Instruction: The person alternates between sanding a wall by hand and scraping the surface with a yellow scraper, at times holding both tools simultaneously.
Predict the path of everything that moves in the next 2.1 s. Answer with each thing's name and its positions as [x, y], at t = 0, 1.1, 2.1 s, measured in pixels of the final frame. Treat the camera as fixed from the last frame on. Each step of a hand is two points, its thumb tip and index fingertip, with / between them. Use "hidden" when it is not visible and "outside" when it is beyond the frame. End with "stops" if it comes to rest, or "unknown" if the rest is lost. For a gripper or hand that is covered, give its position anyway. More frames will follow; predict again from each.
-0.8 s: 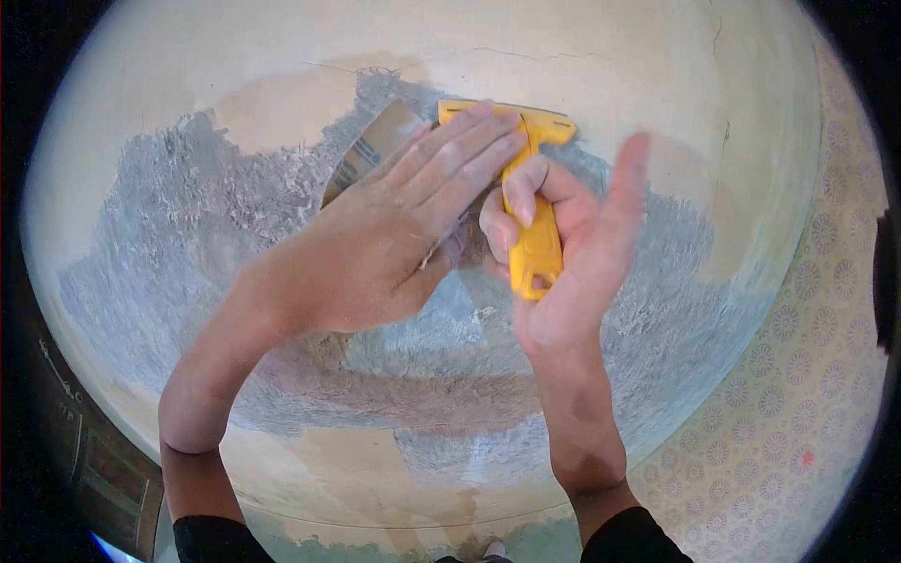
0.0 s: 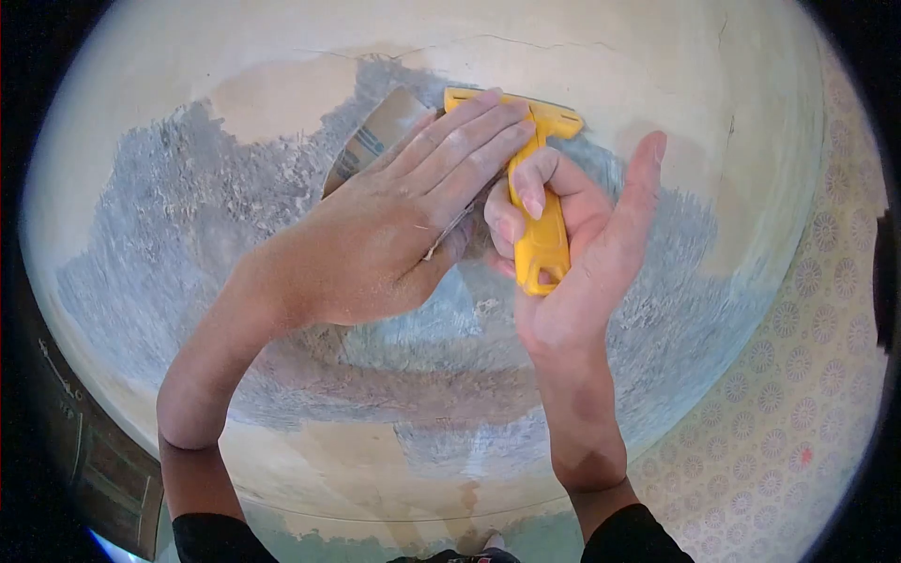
yellow scraper: [532, 169] [526, 163] [517, 153]
right hand: [668, 161]/[543, 212] [658, 157]/[533, 215] [650, 141]/[530, 207]

